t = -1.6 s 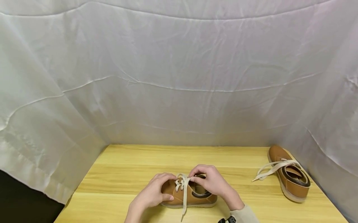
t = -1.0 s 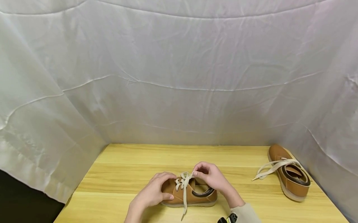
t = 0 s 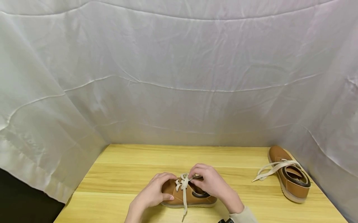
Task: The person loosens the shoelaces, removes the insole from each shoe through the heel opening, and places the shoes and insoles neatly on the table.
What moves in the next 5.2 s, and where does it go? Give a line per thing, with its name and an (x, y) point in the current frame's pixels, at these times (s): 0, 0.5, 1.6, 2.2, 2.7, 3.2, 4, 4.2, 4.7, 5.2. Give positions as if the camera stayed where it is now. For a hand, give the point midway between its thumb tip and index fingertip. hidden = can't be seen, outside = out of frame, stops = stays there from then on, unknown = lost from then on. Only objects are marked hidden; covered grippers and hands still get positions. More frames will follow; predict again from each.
right hand: (191, 180) (193, 176) (196, 171) (193, 178) (194, 178) (199, 173) (206, 171) (206, 170) (197, 175) (196, 179)

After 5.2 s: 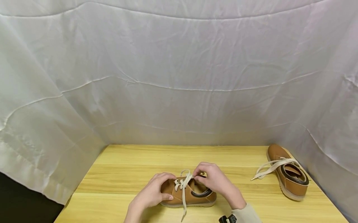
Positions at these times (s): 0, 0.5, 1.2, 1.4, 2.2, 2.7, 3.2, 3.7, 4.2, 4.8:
right hand: (195, 178) (200, 173) (210, 168) (212, 168) (202, 172) (195, 177) (197, 174) (202, 171) (210, 166) (215, 169)

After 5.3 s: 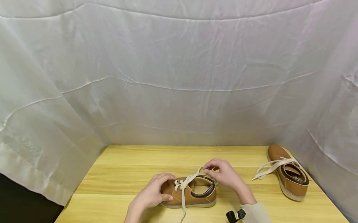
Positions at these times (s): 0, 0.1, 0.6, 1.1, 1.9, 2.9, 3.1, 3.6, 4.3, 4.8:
right hand: (205, 170) (202, 173) (198, 177) (199, 176) (209, 168) (210, 170) (205, 171) (197, 177) (199, 175) (205, 172)

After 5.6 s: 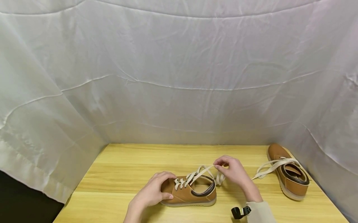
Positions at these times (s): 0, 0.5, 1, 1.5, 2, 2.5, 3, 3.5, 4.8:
cream shoelace: (200, 173) (204, 173) (204, 173) (202, 182) stops
right hand: (216, 166) (223, 161) (229, 161) (212, 159) (201, 176) (203, 178) (207, 185) (199, 198) (194, 187)

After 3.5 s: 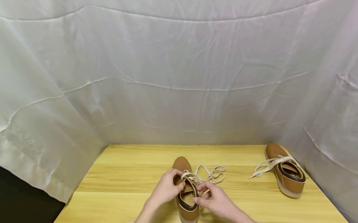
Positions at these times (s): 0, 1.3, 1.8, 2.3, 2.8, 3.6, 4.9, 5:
brown leather shoe: (186, 190) (187, 189) (189, 188) (190, 187) stops
left hand: (186, 180) (183, 183) (180, 182) (176, 181) (175, 180) (181, 167) (185, 161) (183, 162)
right hand: (197, 196) (193, 185) (200, 182) (206, 179) (209, 178) (202, 189) (201, 207) (204, 205)

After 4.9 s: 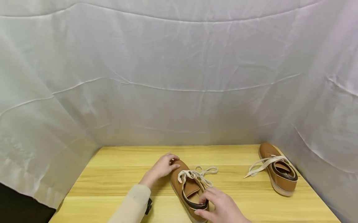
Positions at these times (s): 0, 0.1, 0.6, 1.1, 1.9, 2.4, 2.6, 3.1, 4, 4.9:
tan insole: (195, 198) (195, 198) (195, 198) (195, 198) (195, 198) (195, 181) stops
left hand: (181, 162) (179, 163) (168, 172) (165, 182) (182, 180) stops
right hand: (198, 208) (201, 206) (212, 186) (213, 179) (202, 174) (202, 175) (201, 177) stops

